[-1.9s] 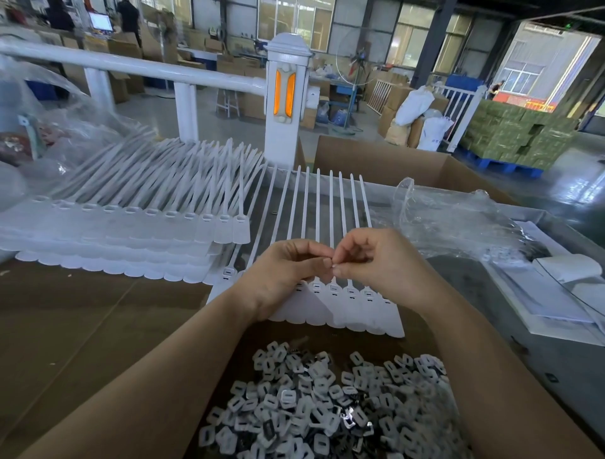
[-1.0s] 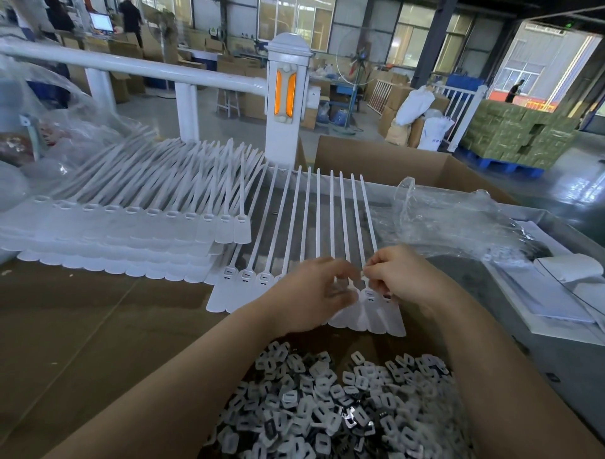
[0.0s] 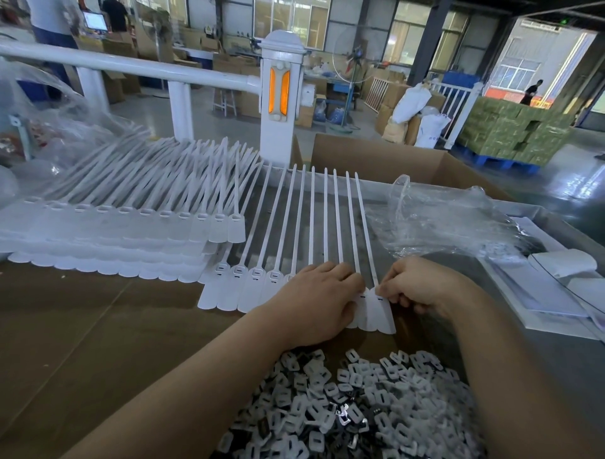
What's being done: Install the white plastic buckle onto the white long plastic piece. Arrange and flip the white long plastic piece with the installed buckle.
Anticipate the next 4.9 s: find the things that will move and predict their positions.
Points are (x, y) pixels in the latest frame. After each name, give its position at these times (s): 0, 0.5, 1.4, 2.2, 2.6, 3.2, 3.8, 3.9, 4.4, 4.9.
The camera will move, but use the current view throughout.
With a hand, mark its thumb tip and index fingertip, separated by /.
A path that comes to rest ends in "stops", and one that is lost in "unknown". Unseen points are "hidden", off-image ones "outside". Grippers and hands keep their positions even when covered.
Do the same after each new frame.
strip of white plastic seal ties: (303, 261) (303, 261) (302, 256) (316, 247) (313, 242) (324, 243) (321, 239) (321, 239) (323, 238) (317, 243)
strip of white plastic seal ties: (145, 199) (145, 199) (145, 199) (145, 199) (145, 199) (145, 199) (145, 199) (145, 199) (144, 199) (222, 217)
left hand: (358, 296)/(365, 281) (362, 299)/(387, 276) (359, 328)/(377, 274) (326, 297)/(335, 262) (313, 274)/(323, 247) (319, 301)/(336, 258) (312, 277)/(325, 250) (303, 268)/(316, 244) (236, 241)/(221, 203) (309, 248)/(326, 217)
right hand: (380, 293)/(381, 296) (382, 284)/(379, 286) (367, 269)/(372, 271) (346, 280)/(350, 232) (319, 290)/(326, 251) (312, 307)/(335, 265) (322, 283)/(335, 248) (323, 281)/(335, 246) (328, 272)/(337, 245) (348, 218)/(317, 241)

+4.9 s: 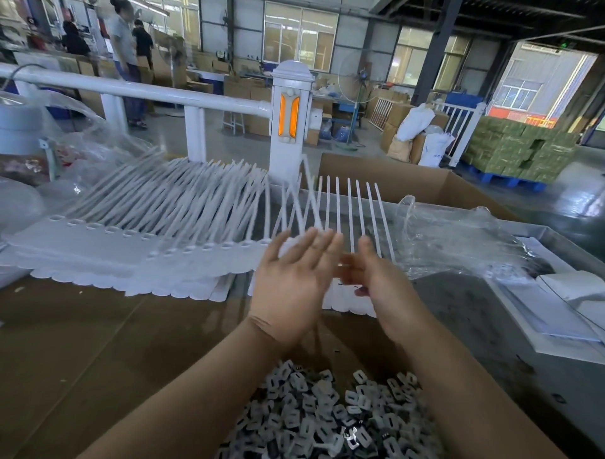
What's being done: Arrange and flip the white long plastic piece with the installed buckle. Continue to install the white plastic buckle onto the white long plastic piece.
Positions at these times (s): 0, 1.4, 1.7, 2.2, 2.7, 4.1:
strip of white plastic seal ties: (236, 237) (343, 293) (340, 276) (343, 288) (343, 279) (343, 295)
small buckle insert: hidden hidden hidden (299, 368) hidden (306, 289)
left hand: (318, 267)/(335, 236) (321, 297)/(324, 258) (314, 302)/(327, 269) (312, 303)/(330, 272) (319, 321)/(335, 293) (304, 286)/(302, 291)
right hand: (356, 237)/(326, 260) (417, 300)/(424, 306) (305, 343)/(298, 341) (295, 369)/(290, 360) (306, 326)/(304, 328) (314, 280)/(310, 287)

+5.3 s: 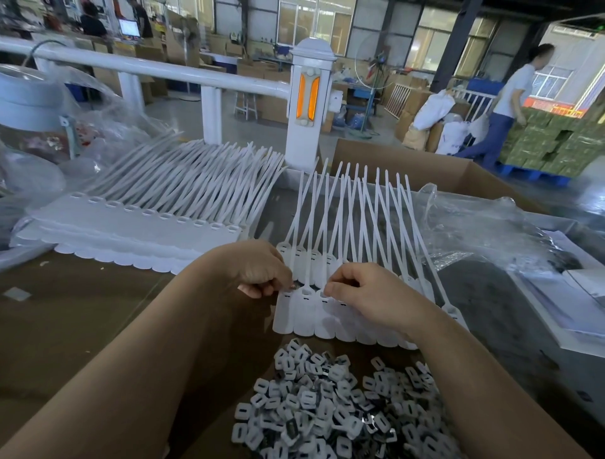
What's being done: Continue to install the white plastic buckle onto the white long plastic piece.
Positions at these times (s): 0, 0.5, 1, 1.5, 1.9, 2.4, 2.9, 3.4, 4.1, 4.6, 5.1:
small white plastic buckle: hidden hidden hidden hidden hidden hidden hidden (299, 336) (312, 274) (309, 279) (290, 287)
left hand: (292, 284)/(286, 285) (289, 287)/(279, 287) (287, 288)/(283, 284) (292, 283)/(284, 284) (292, 282)/(283, 284) (293, 285)/(284, 285) (286, 282)/(289, 275) (306, 275)/(302, 274) (316, 264)/(313, 267) (308, 278)/(308, 275) (290, 279)/(287, 281)
right hand: (323, 282)/(323, 291) (322, 282)/(323, 290) (323, 281)/(322, 290) (321, 282)/(320, 289) (317, 299)/(316, 298) (316, 291)/(315, 296) (319, 289)/(312, 295) (301, 333)/(294, 329) (310, 283)/(314, 280) (306, 284)/(316, 279) (309, 291)/(313, 295)

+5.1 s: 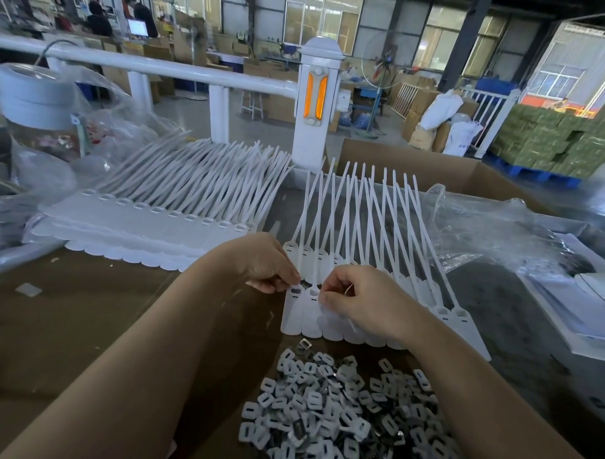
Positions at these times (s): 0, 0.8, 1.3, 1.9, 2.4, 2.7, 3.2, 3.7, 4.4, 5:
small white plastic buckle: (297, 287) (296, 291) (296, 293) (297, 293) (296, 292) (296, 292) (298, 294) (298, 296) (298, 296) (305, 299)
small buckle insert: hidden hidden hidden hidden hidden hidden hidden hidden (295, 354) (339, 265)
left hand: (297, 279)/(293, 280) (300, 289)/(292, 284) (300, 289)/(293, 282) (302, 288)/(293, 282) (301, 289)/(293, 282) (302, 289)/(293, 283) (304, 290)/(294, 287) (303, 291)/(295, 288) (303, 292)/(295, 289) (316, 268)/(312, 269)
right hand: (316, 291)/(320, 295) (315, 293)/(319, 297) (308, 370)/(298, 351) (314, 360)/(308, 348) (302, 373)/(296, 351) (296, 364)/(301, 353) (308, 351)/(304, 346) (330, 366)/(320, 361) (291, 355)/(296, 347) (334, 269)/(340, 267)

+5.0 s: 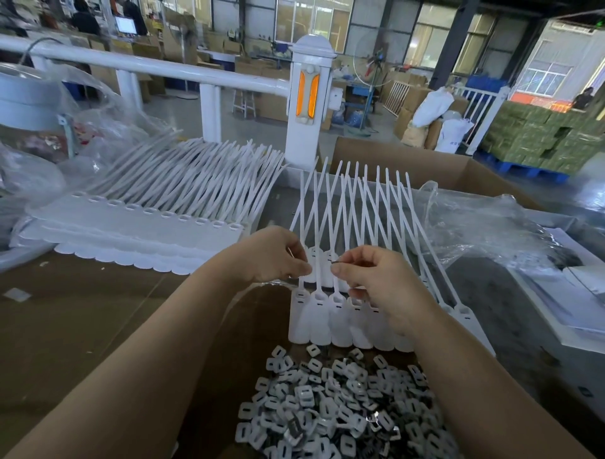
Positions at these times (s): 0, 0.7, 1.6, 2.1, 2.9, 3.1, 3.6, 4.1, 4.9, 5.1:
small buckle insert: (334, 263) (331, 262) (319, 298) (320, 299) (319, 301) (318, 300) (316, 299) (314, 297) hidden hidden
small white plastic buckle: hidden hidden hidden hidden hidden hidden (282, 357) (324, 279) (314, 297) (314, 297)
left hand: (311, 266)/(307, 267) (329, 257)/(328, 268) (323, 287)/(315, 291) (324, 297)/(319, 294) (324, 296)/(322, 291) (321, 296)/(324, 287) (313, 289)/(320, 286) (321, 274)/(321, 278) (319, 292)/(309, 292) (312, 291)/(304, 292)
right hand: (329, 267)/(335, 265) (330, 264)/(332, 264) (330, 268)/(328, 275) (330, 268)/(328, 275) (328, 275)/(325, 279) (307, 313)/(304, 311) (278, 355)/(269, 346) (328, 273)/(324, 274) stops

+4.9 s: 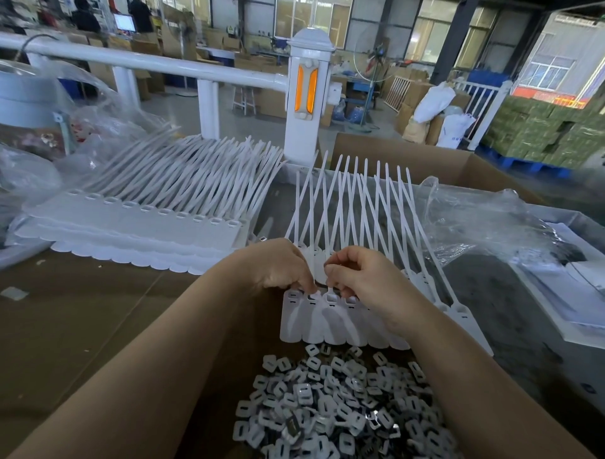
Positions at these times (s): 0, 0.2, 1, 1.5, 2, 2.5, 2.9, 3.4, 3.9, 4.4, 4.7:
small white plastic buckle: hidden hidden hidden hidden hidden hidden hidden hidden (302, 365) (306, 360) (313, 350)
left hand: (318, 288)/(308, 289) (311, 288)/(303, 288) (317, 291)/(311, 290) (319, 286)/(305, 293) (318, 277)/(307, 291) (319, 290)/(310, 295) (319, 295)/(313, 286) (310, 292)/(308, 280) (310, 292)/(307, 281) (309, 282)/(308, 280) (308, 267)/(308, 271)
right hand: (326, 267)/(323, 267) (326, 266)/(323, 266) (325, 265)/(322, 267) (324, 266)/(321, 266) (323, 266)/(320, 267) (323, 267)/(320, 267) (318, 279)/(314, 277) (309, 337)/(305, 331) (299, 370)/(296, 358) (308, 356)/(306, 349) (311, 292)/(309, 287)

